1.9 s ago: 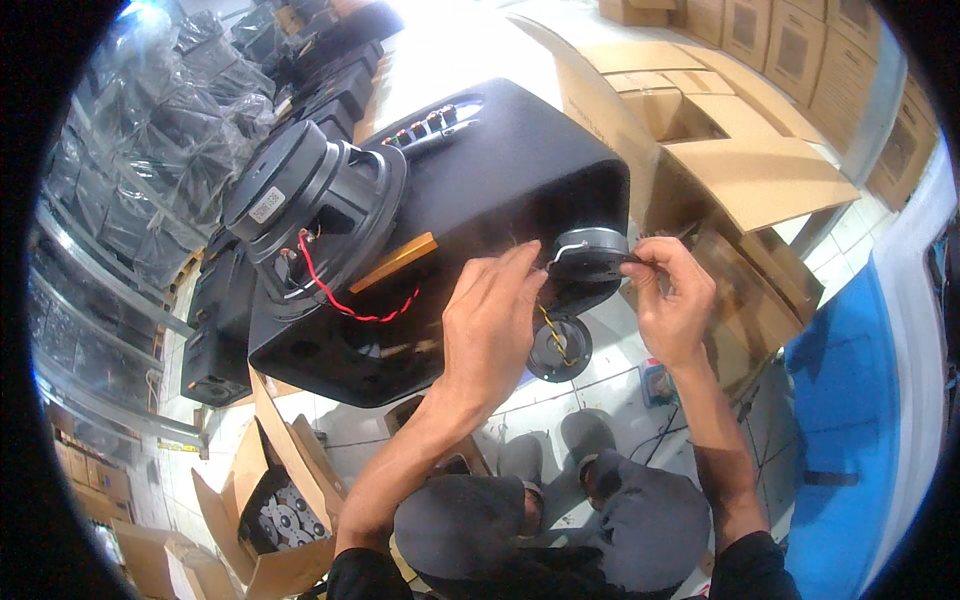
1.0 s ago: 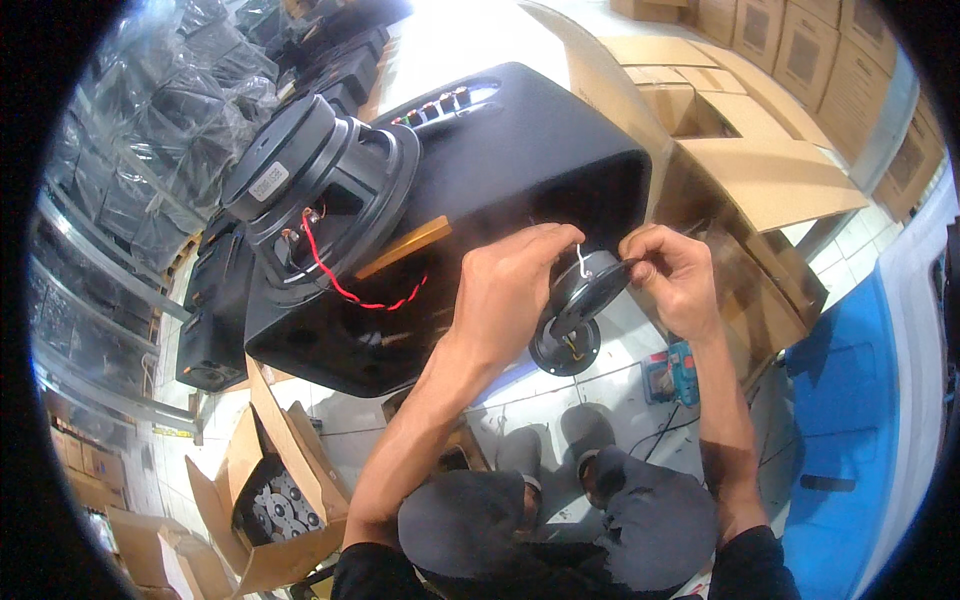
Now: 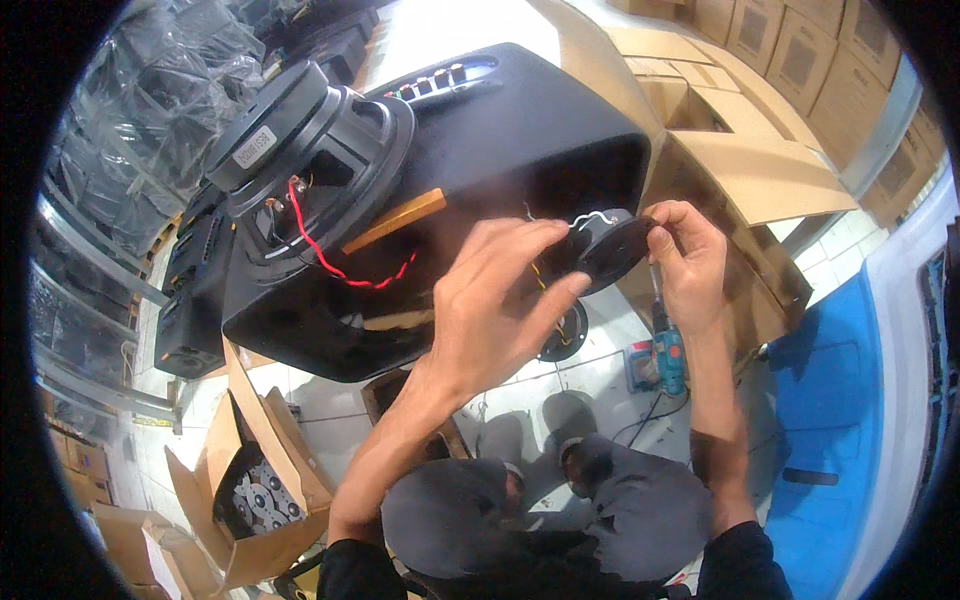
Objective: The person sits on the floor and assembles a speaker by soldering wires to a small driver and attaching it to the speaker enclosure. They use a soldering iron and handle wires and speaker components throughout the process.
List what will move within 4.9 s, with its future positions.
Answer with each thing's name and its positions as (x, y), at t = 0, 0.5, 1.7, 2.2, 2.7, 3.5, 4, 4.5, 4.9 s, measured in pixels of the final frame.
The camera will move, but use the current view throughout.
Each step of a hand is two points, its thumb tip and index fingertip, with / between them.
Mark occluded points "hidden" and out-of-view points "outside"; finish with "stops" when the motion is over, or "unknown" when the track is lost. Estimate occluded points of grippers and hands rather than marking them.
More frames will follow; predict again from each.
small round black tweeter driver: (610, 249) (609, 250) (576, 217) (599, 236) (616, 242) (607, 251) (604, 252) (612, 211) (629, 200)
left hand: (570, 282)/(559, 231) (568, 277)/(557, 256) (533, 238)/(520, 214) (568, 280)/(555, 254) (577, 297)/(575, 279) (546, 276)/(543, 257) (555, 279)/(548, 254) (540, 259)/(520, 242) (514, 259)/(491, 266)
right hand: (644, 227)/(644, 227) (645, 225)/(646, 225) (617, 193)/(610, 193) (633, 218)/(618, 222) (646, 240)/(625, 234) (653, 233)/(645, 224) (648, 236)/(641, 235) (655, 203)/(654, 198) (668, 210)/(670, 204)

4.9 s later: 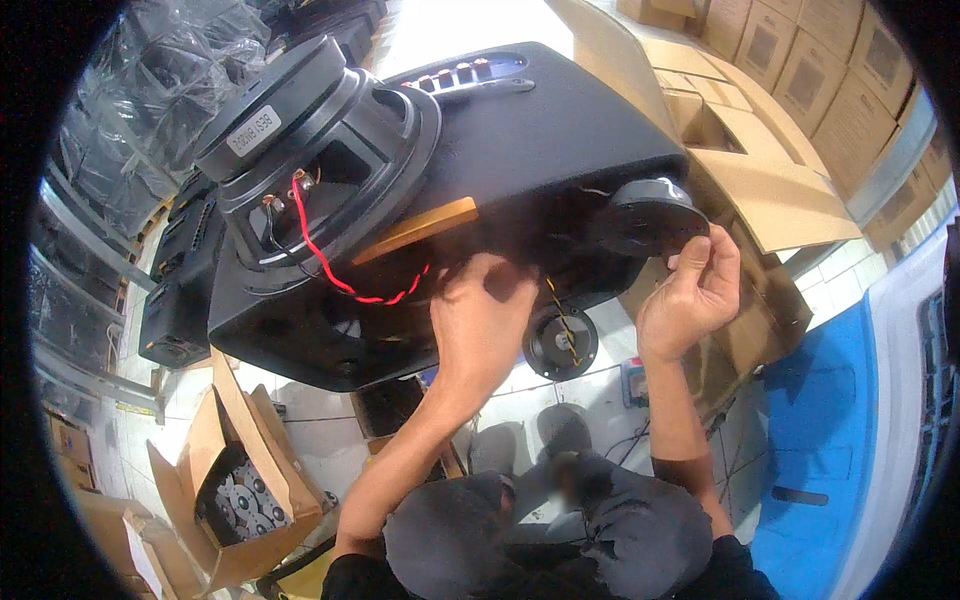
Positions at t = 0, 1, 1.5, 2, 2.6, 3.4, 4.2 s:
small round black tweeter driver: (653, 219) (621, 222) (613, 222) (596, 221) stops
left hand: (529, 272)/(503, 278) (513, 192)/(508, 171) (515, 189)/(505, 165) (512, 203)/(501, 172) (473, 192)/(475, 181) (473, 192)/(478, 182) (476, 206)/(485, 195)
right hand: (693, 233)/(693, 226) (662, 224)/(663, 218) (640, 214)/(640, 208) (631, 199)/(636, 197) (621, 208)/(631, 198) (624, 209)/(631, 200) (630, 208)/(635, 204)

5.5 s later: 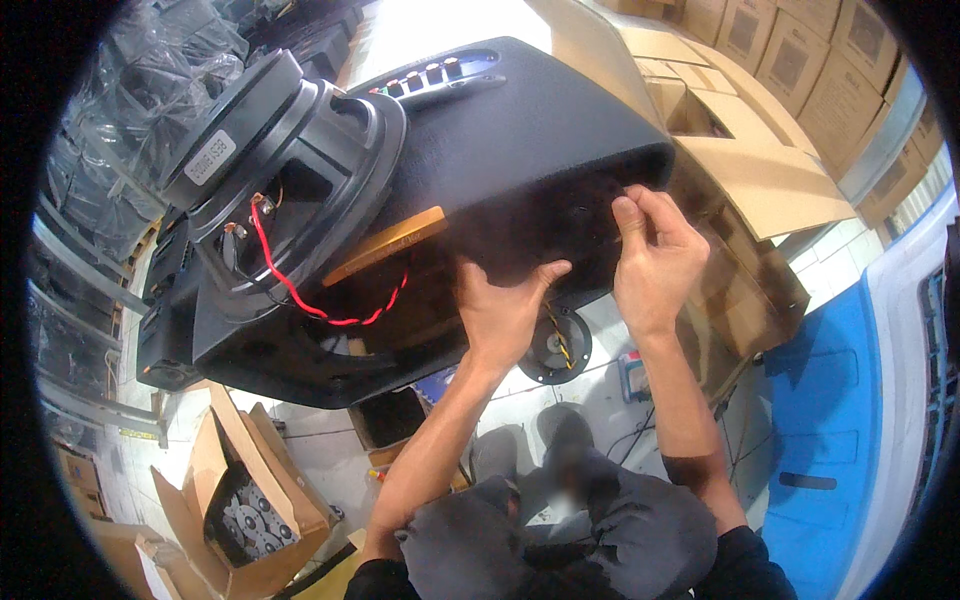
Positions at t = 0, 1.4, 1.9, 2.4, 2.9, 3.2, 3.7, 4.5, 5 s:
small round black tweeter driver: (581, 214) (611, 246) (611, 261) (605, 269) (585, 255) (593, 256) (582, 258) (575, 264) (575, 264)
left hand: (565, 264)/(501, 237) (591, 302)/(574, 276) (592, 292)/(594, 247) (588, 294)/(601, 257) (526, 283)/(498, 272) (549, 292)/(524, 276) (543, 288)/(534, 273) stops
right hand: (616, 197)/(621, 194) (638, 253)/(616, 244) (605, 299)/(635, 266) (616, 290)/(630, 279) (606, 262)/(614, 252) (613, 264)/(623, 254) (604, 270)/(607, 259) (602, 246)/(601, 253) (604, 254)/(601, 244)

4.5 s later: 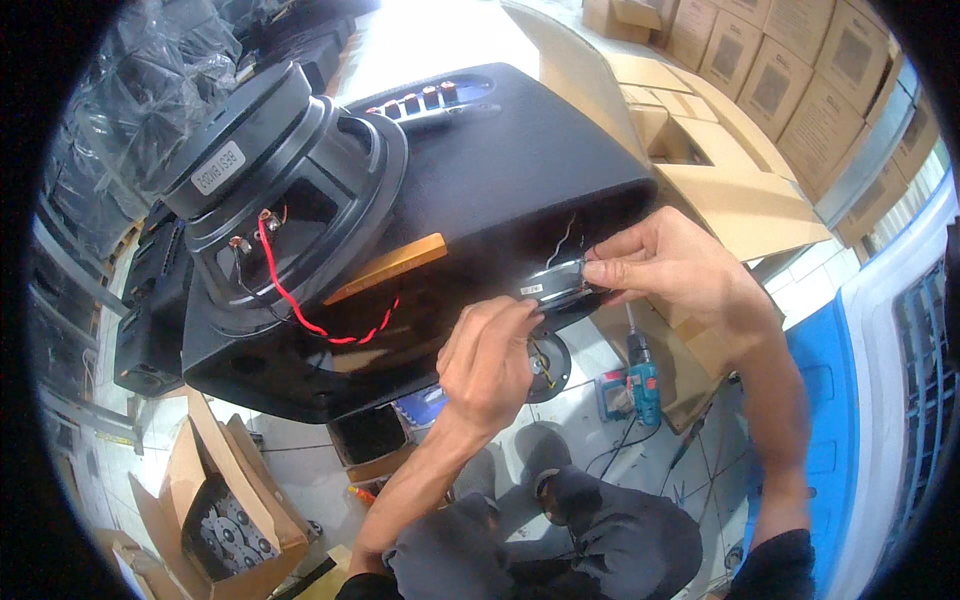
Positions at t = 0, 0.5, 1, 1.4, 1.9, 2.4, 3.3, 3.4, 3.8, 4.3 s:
small round black tweeter driver: (559, 288) (559, 288) (557, 279) (560, 270) (567, 286) (574, 287) (577, 290) (578, 289) (570, 272) (572, 250)
left hand: (528, 312)/(527, 302) (522, 314)/(523, 303) (519, 305)/(513, 294) (520, 296)/(510, 285) (528, 317)/(537, 304) (539, 322)/(555, 308) (550, 329)/(559, 309) (550, 326)/(559, 309) (529, 290)/(519, 280) (531, 268)/(510, 258)
right hand: (586, 272)/(584, 278) (588, 279)/(584, 269) (616, 246)/(599, 249) (592, 284)/(583, 273) (602, 263)/(609, 270) (610, 266)/(606, 282) (635, 259)/(623, 260) (638, 259)/(625, 257) (609, 283)/(607, 263) (599, 254)/(604, 244)

